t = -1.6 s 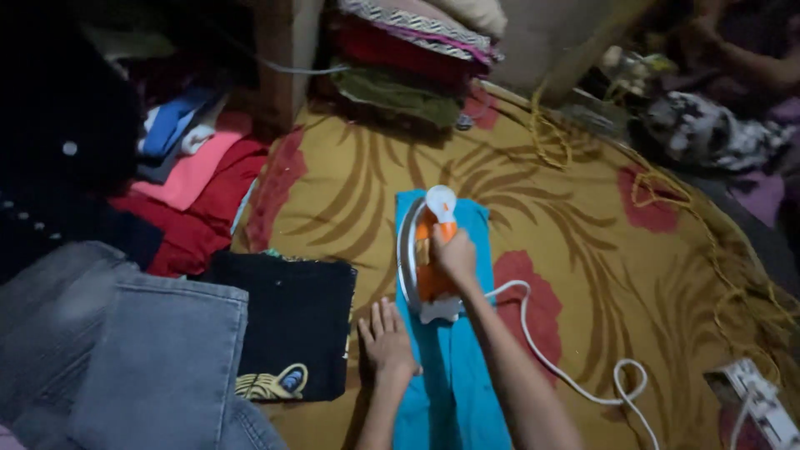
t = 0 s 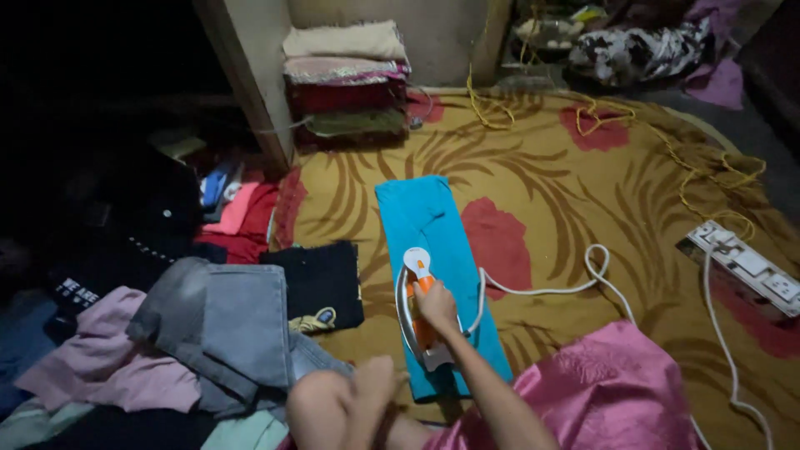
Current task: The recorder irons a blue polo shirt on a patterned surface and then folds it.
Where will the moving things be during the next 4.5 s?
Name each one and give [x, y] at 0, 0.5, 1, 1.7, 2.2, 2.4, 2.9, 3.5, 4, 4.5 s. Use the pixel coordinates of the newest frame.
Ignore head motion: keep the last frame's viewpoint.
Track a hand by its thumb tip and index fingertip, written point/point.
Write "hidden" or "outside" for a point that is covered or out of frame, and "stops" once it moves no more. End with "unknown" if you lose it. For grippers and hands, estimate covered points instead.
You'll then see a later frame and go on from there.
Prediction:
orange and white clothes iron: [425, 312] [422, 325] [422, 314] [412, 295] [413, 322] [423, 329] [421, 305] [423, 297] [440, 340] [433, 302]
right hand: [417, 286]/[436, 293] [414, 301]/[433, 307] [411, 289]/[430, 299] [403, 271]/[422, 280] [414, 312]/[418, 280] [423, 327]/[424, 292] [420, 291]/[425, 259] [422, 283]/[425, 248] [440, 338]/[446, 299] [429, 290]/[434, 255]

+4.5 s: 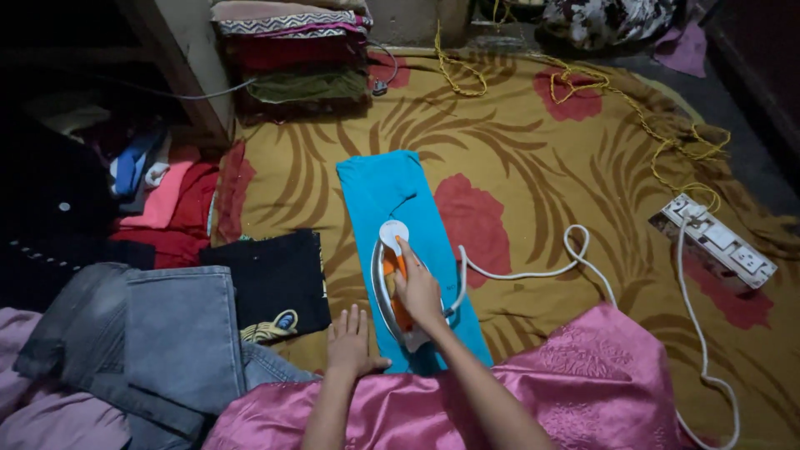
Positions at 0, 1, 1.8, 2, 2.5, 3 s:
orange and white clothes iron: [402, 288] [361, 203] [409, 308] [415, 337] [406, 292] [369, 199]
left hand: [389, 364]/[361, 309] [383, 369]/[365, 315] [373, 322]/[362, 296] [372, 321]/[360, 294] [368, 325]/[361, 294] [378, 328]/[375, 293]
right hand: [398, 274]/[402, 236] [356, 186]/[362, 153] [412, 298]/[416, 257] [418, 333]/[422, 290] [402, 278]/[408, 241] [366, 180]/[373, 149]

